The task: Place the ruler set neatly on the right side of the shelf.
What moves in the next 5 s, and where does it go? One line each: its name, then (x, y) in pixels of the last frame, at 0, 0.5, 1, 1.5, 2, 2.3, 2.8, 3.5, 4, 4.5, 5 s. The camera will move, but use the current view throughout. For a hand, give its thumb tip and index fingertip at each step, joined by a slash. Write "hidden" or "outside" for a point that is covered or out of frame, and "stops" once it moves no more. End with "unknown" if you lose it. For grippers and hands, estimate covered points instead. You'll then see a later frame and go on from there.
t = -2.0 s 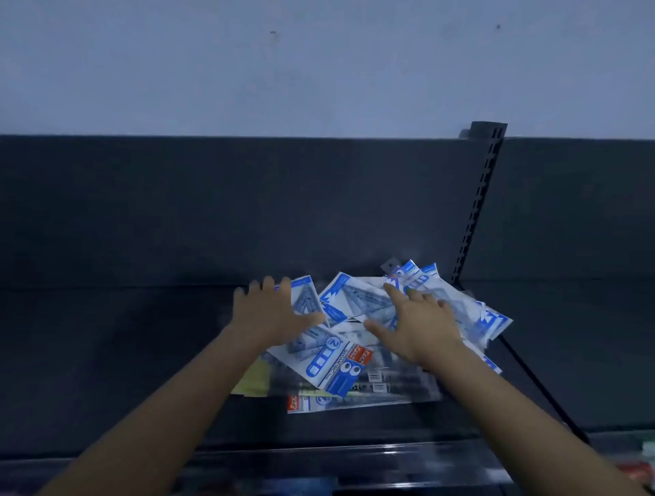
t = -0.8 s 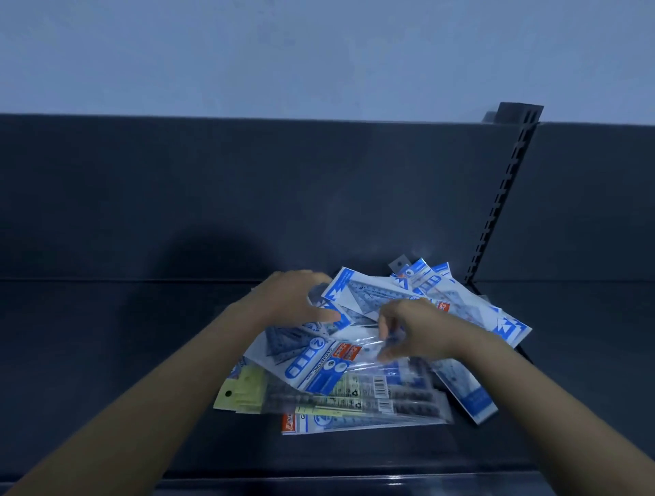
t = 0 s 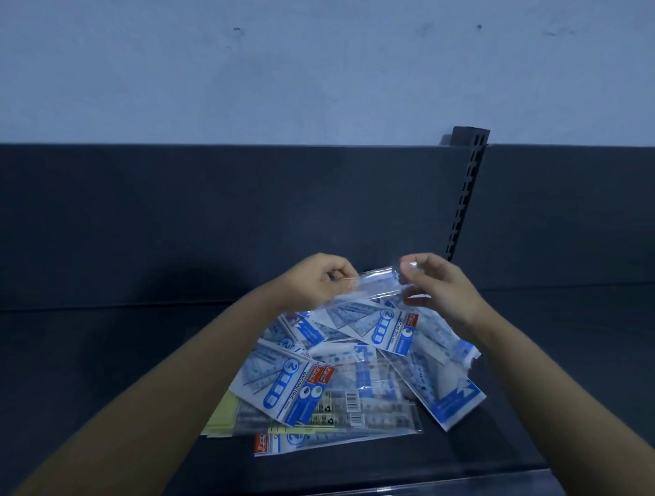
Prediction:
blue and white triangle ruler set pack: (366, 322) (341, 312) (409, 313) (630, 371) outside (604, 360) (581, 355) (614, 319) outside outside outside
clear straight ruler in sleeve: (358, 286) (313, 279) (376, 285) (529, 351) (584, 358) (568, 322) (514, 301) hidden hidden hidden hidden
left hand: (355, 284)/(355, 286) (301, 283)/(301, 287) (372, 289)/(373, 288) (583, 351)/(589, 348) (647, 358)/outside (571, 322)/(578, 320) (523, 293)/(519, 286) (647, 306)/(634, 302) outside outside outside
right hand: (402, 267)/(398, 267) (344, 309)/(358, 297) (419, 315)/(411, 305) (649, 383)/(640, 362) outside outside/(644, 342) (639, 348)/(616, 332) outside outside outside outside

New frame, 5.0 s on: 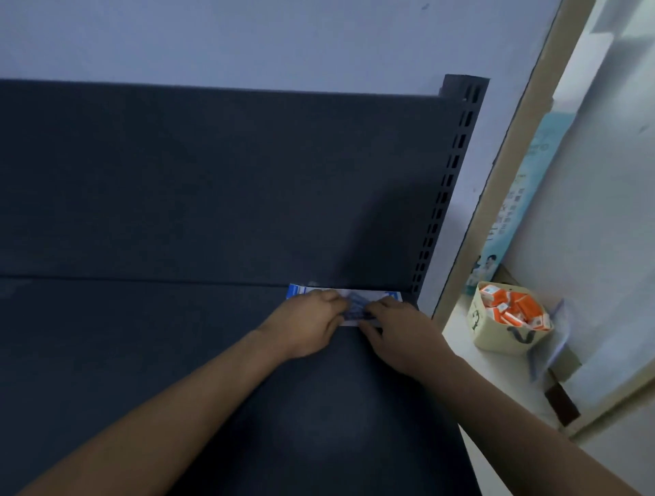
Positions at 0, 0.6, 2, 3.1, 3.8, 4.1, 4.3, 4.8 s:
blue and white triangle ruler set pack: (348, 307) (357, 298) stops
clear straight ruler in sleeve: hidden hidden outside outside outside (5, 291) outside outside
left hand: (341, 314)/(350, 306) (153, 342)/(136, 308) outside outside outside outside outside (30, 302)/(42, 296)
right hand: (360, 316)/(362, 308) (177, 324)/(195, 278) outside outside outside outside outside (66, 312)/(79, 309)

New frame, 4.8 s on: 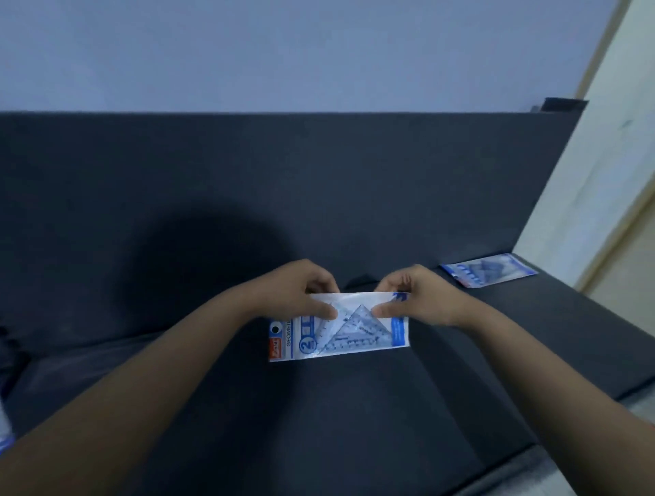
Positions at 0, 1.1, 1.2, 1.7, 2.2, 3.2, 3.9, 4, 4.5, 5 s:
blue and white triangle ruler set pack: (340, 325) (494, 281) (498, 280) (502, 274) stops
left hand: (335, 315)/(337, 308) (492, 266)/(467, 259) (496, 265)/(465, 260) (443, 292)/(350, 283) unknown
right hand: (374, 314)/(376, 309) (522, 261)/(510, 252) (522, 257)/(510, 243) (458, 279)/(439, 225) outside outside outside outside outside outside

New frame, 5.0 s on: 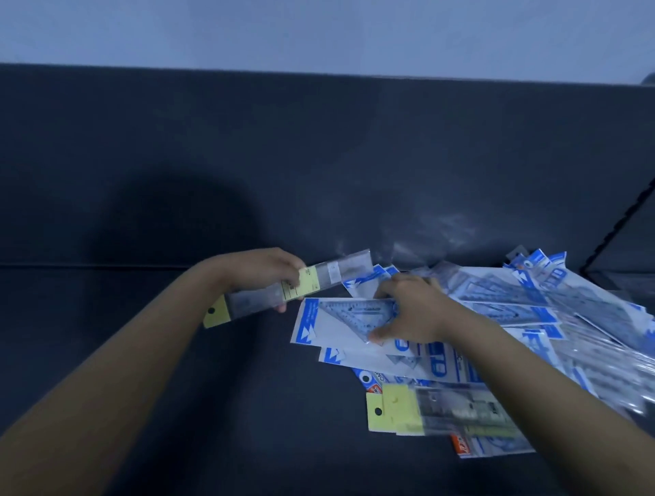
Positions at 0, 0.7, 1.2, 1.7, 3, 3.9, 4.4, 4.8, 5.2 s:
blue and white triangle ruler set pack: (353, 323) (494, 327) outside outside outside outside outside hidden hidden
straight ruler with yellow label: (290, 288) (404, 282) (654, 328) outside outside stops
left hand: (294, 281)/(298, 292) (404, 269)/(431, 276) outside outside outside outside outside outside outside
right hand: (367, 333)/(374, 302) (515, 313)/(522, 313) outside outside outside outside outside outside outside

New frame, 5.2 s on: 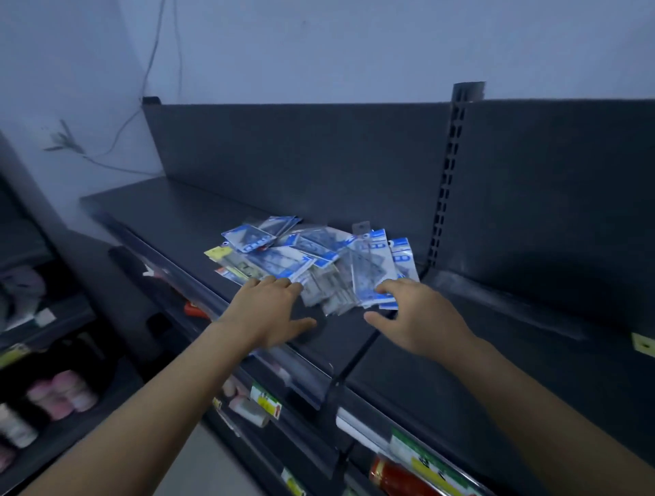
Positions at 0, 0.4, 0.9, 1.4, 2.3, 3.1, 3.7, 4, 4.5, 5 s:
blue and white triangle ruler set pack: (249, 238) (249, 238) (254, 235) (254, 226) (279, 230) (271, 243) (285, 242) (278, 232) (272, 216) (271, 228)
clear straight ruler in sleeve: hidden hidden hidden hidden (270, 250) (279, 237) (287, 191) (301, 184) (294, 199) (278, 206)
left hand: (315, 317)/(300, 285) (254, 270)/(267, 258) (243, 228)/(249, 217) (261, 226)/(261, 216) (261, 220)/(264, 212) (273, 239)/(284, 234) (279, 185)/(276, 190) (292, 181)/(297, 184) (285, 198)/(285, 201) (273, 207)/(276, 206)
right hand: (365, 310)/(375, 286) (308, 264)/(312, 256) (261, 259)/(285, 251) (248, 243)/(271, 246) (278, 252)/(274, 249) (274, 236)/(276, 233) (279, 241)/(297, 236) (284, 230)/(286, 224) (273, 213)/(295, 205) (280, 224)/(288, 220)

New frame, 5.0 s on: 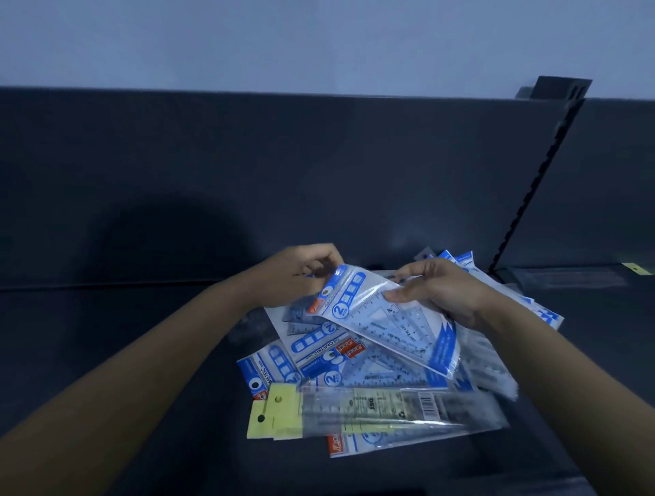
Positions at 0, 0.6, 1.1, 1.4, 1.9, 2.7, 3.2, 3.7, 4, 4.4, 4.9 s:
blue and white triangle ruler set pack: (385, 319) (431, 318) (626, 376) outside outside outside outside outside outside hidden hidden
clear straight ruler in sleeve: (327, 274) (452, 271) (555, 268) (605, 295) (569, 283) (560, 288) stops
left hand: (334, 281)/(344, 278) (369, 300)/(362, 301) (543, 278)/(543, 273) (608, 300)/(606, 296) (567, 281)/(559, 275) outside outside outside outside outside/(651, 406) (405, 378)/(370, 360)
right hand: (385, 305)/(383, 292) (440, 308)/(437, 297) (653, 364)/outside outside outside outside outside outside outside outside (483, 357)/(454, 337)

